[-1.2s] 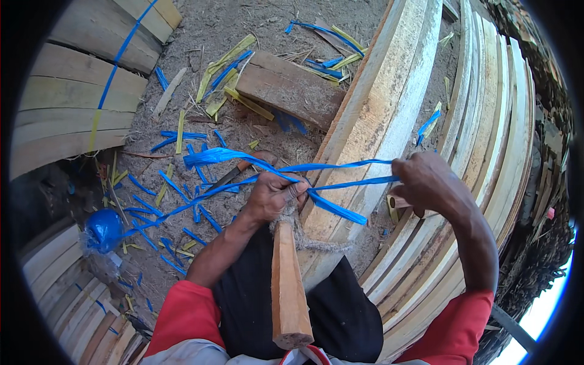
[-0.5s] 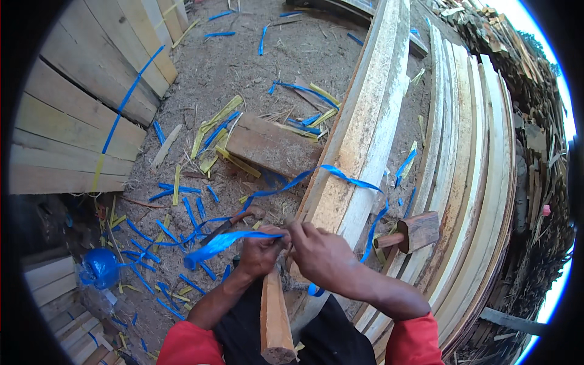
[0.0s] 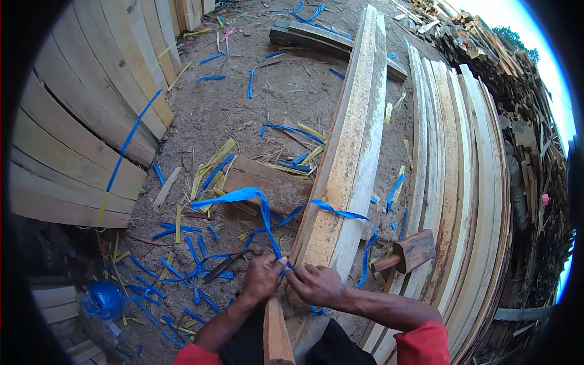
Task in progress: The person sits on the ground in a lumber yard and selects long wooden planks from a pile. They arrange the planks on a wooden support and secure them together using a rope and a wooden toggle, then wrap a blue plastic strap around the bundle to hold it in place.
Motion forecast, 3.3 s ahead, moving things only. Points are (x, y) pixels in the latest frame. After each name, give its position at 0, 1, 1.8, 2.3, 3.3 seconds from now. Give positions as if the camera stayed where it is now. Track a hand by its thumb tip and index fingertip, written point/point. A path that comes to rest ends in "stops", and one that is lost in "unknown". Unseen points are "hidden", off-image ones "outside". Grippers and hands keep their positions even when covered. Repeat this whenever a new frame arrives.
blue plastic strap: (281, 257) (293, 272) (281, 256) (279, 264) (280, 250)
left hand: (286, 260)/(287, 254) (279, 230)/(271, 245) (263, 228)/(269, 229) (259, 225)/(269, 226) (277, 258)/(270, 266)
right hand: (296, 282)/(292, 273) (329, 284)/(339, 285) (296, 274)/(296, 288) (324, 276)/(332, 288) (291, 270)/(302, 267)

